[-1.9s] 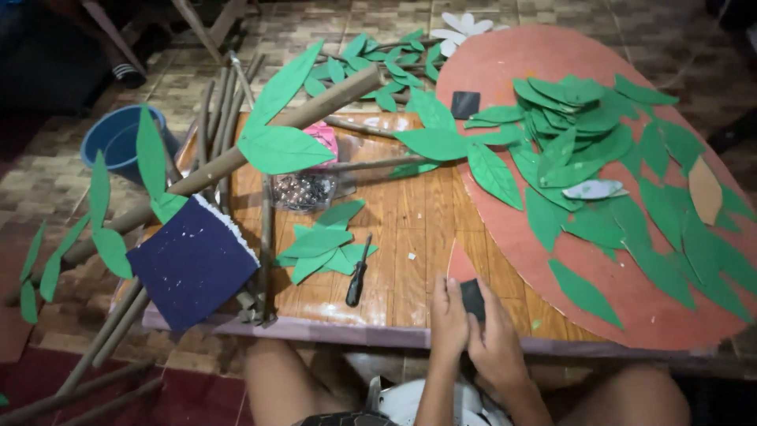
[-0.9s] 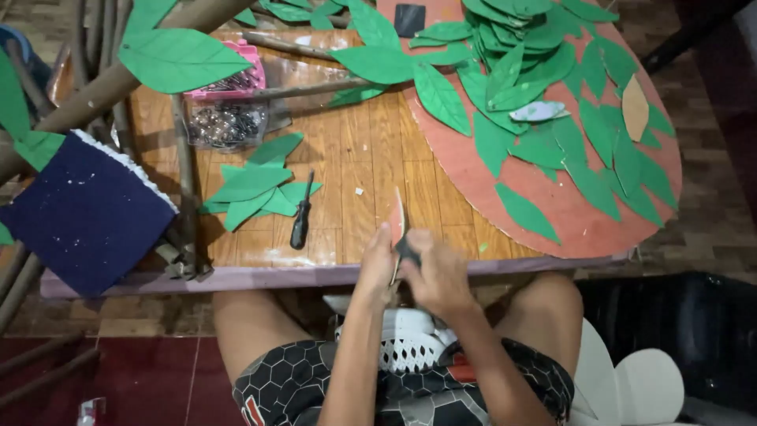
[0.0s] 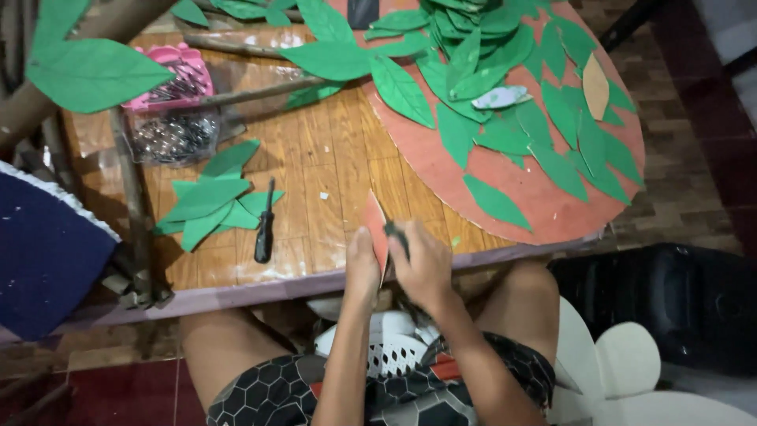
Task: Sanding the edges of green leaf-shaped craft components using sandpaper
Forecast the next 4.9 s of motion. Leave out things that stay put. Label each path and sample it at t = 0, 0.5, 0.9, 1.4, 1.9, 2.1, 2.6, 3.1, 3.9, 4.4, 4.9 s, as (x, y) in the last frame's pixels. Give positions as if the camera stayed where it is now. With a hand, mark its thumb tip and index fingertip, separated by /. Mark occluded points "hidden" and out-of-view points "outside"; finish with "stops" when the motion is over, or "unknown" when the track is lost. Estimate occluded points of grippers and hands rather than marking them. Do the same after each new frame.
orange leaf-shaped wooden cutout: (377, 234) (384, 226) (388, 225) (386, 224) (379, 242) (391, 231) (404, 246) (408, 240) (425, 268) (424, 246) (417, 266)
folded dark sandpaper piece: (399, 239) (406, 251) (416, 241) (433, 227) (397, 254) (379, 268) (392, 265) (404, 263) (437, 236) (422, 261) (431, 216)
left hand: (363, 231)/(379, 234) (371, 228)/(380, 245) (375, 224)/(381, 243) (377, 223)/(380, 244) (362, 230)/(373, 249) (369, 237)/(377, 254) (402, 238)/(402, 256) (398, 239)/(407, 247) (422, 241)/(425, 253) (416, 234)/(420, 250) (416, 236)/(422, 253)
right hand: (387, 247)/(393, 234) (396, 249)/(397, 247) (415, 235)/(409, 241) (416, 224)/(432, 214) (395, 261)/(392, 235) (373, 286)/(365, 261) (395, 300)/(384, 283) (406, 291)/(389, 276) (443, 252)/(432, 228) (439, 271)/(415, 263) (425, 250)/(422, 245)

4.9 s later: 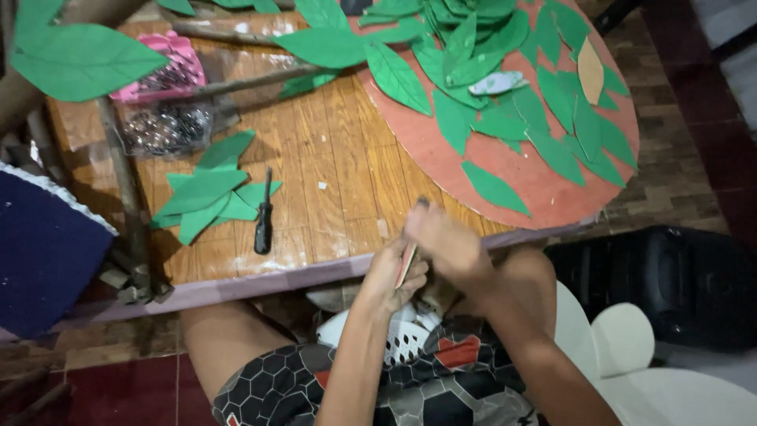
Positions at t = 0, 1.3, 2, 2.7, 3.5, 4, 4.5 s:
orange leaf-shaped wooden cutout: (408, 257) (406, 257) (407, 275) (436, 285) (425, 248) stops
folded dark sandpaper piece: (421, 206) (417, 209) (434, 214) (467, 180) hidden hidden (446, 234)
left hand: (407, 226)/(412, 243) (411, 237)/(407, 257) (413, 239)/(416, 254) (429, 260)/(446, 269) (406, 249)/(423, 238) (408, 250)/(427, 249) (417, 250)/(432, 251)
right hand: (416, 240)/(412, 235) (447, 259)/(451, 262) (435, 229)/(423, 211) (489, 214)/(469, 194) (421, 260)/(425, 239) (425, 251)/(428, 223) (450, 265)/(435, 253)

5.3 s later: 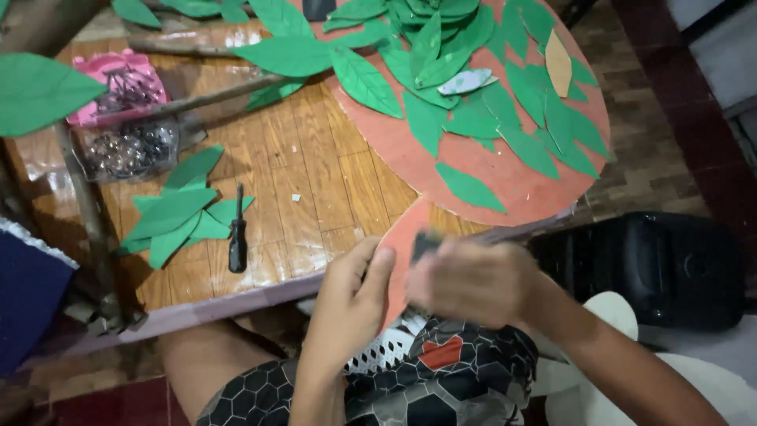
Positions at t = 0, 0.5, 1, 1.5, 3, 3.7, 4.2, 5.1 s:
orange leaf-shaped wooden cutout: (402, 254) (392, 275) (332, 236) (339, 140) (405, 245) (393, 258) (407, 267) (403, 267)
folded dark sandpaper piece: (425, 250) (447, 192) (409, 238) (412, 254) (460, 218) (407, 310) (432, 257) (402, 277)
left hand: (388, 261)/(404, 265) (370, 259)/(391, 262) (317, 233)/(328, 217) (251, 134)/(323, 108) (406, 221)/(410, 242) (402, 248)/(413, 257) (417, 248)/(420, 259) (411, 254)/(401, 286)
right hand: (434, 282)/(429, 274) (451, 202)/(435, 181) (425, 238)/(392, 231) (431, 265)/(398, 250) (436, 205)/(442, 198) (412, 301)/(394, 286) (421, 271)/(435, 262) (429, 253)/(440, 259)

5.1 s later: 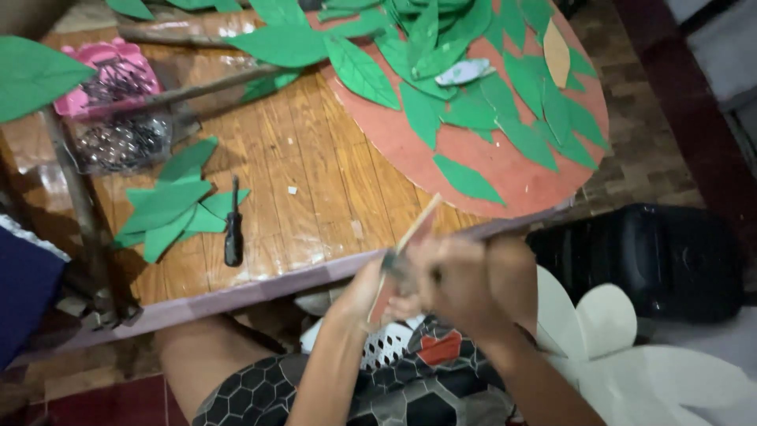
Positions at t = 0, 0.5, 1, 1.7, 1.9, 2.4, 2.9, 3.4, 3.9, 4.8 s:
orange leaf-shaped wooden cutout: (400, 258) (389, 262) (347, 254) (350, 253) (352, 253) (356, 254) (361, 256) (359, 248) (353, 240) (361, 227)
folded dark sandpaper piece: (399, 267) (466, 187) (386, 257) (431, 244) (427, 245) (374, 256) (365, 252) (349, 257) (343, 299) (355, 262)
left hand: (408, 245)/(398, 277) (389, 239)/(396, 262) (346, 241)/(354, 251) (348, 236)/(357, 250) (349, 236)/(357, 250) (359, 237)/(364, 253) (360, 229)/(367, 244) (358, 232)/(366, 245) (356, 231)/(365, 244) (368, 231)/(372, 238)
right hand: (427, 244)/(438, 251) (463, 177)/(466, 182) (380, 250)/(376, 245) (462, 231)/(423, 225) (449, 239)/(423, 233) (369, 262)/(371, 255) (377, 254)/(362, 246) (359, 260)/(346, 258) (371, 287)/(348, 274) (376, 280)/(365, 264)

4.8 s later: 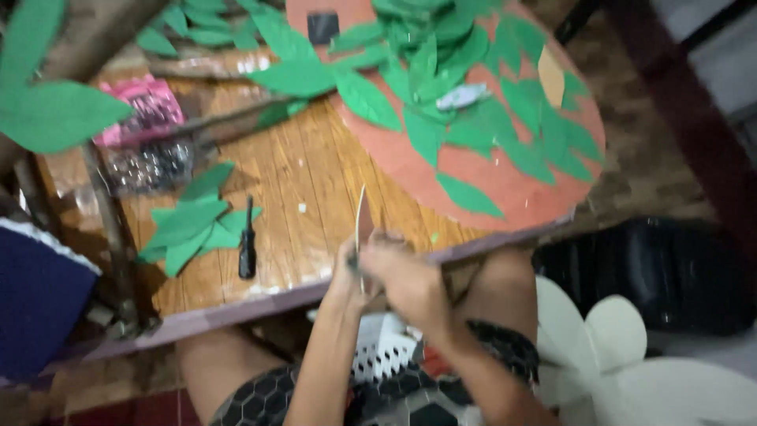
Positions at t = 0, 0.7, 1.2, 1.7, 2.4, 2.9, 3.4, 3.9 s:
orange leaf-shaped wooden cutout: (363, 232) (344, 242) (323, 226) (303, 245) (300, 249) (297, 247) (291, 250) (302, 246)
folded dark sandpaper piece: (355, 263) (368, 324) (428, 274) (409, 250) (401, 232) (389, 245) (398, 236) (401, 237)
left hand: (369, 235)/(374, 242) (342, 221)/(350, 236) (327, 225)/(331, 172) (364, 245)/(344, 215) (367, 235)/(345, 231) (351, 233)/(337, 227) (357, 235)/(332, 231) (369, 232)/(349, 229)
right hand: (375, 279)/(364, 264) (391, 329)/(372, 317) (420, 282)/(437, 272) (404, 251)/(407, 237) (392, 237)/(389, 233) (382, 247)/(378, 235) (397, 236)/(386, 238) (395, 235)/(384, 234)

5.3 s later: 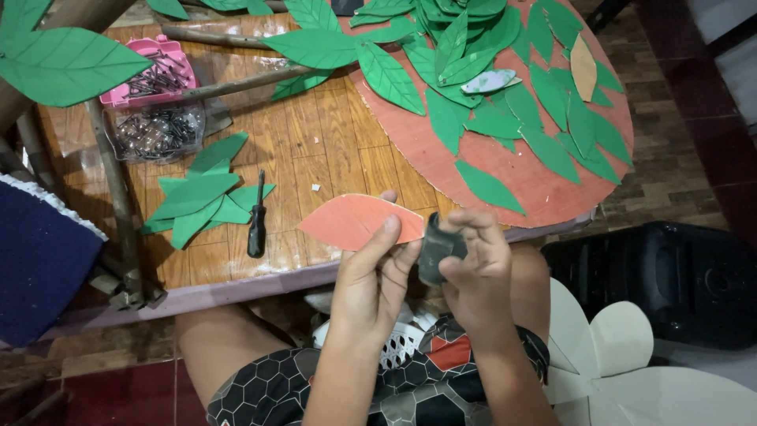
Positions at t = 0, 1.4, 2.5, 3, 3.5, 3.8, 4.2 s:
orange leaf-shaped wooden cutout: (360, 221) (362, 250) (374, 257) (379, 261) (378, 272) (374, 272) (369, 275)
folded dark sandpaper piece: (440, 250) (430, 232) (439, 223) (441, 225) (437, 240) (437, 231) (431, 246)
left hand: (392, 224)/(390, 197) (422, 225)/(420, 223) (434, 226)/(433, 230) (433, 229)/(431, 225) (432, 232)/(433, 225) (427, 236)/(426, 229) (424, 241)/(419, 222)
right hand: (439, 260)/(454, 219) (426, 227)/(438, 230) (433, 228)/(446, 228) (438, 234)/(446, 232) (435, 244)/(444, 245) (433, 243)/(442, 240) (432, 259)/(435, 259)

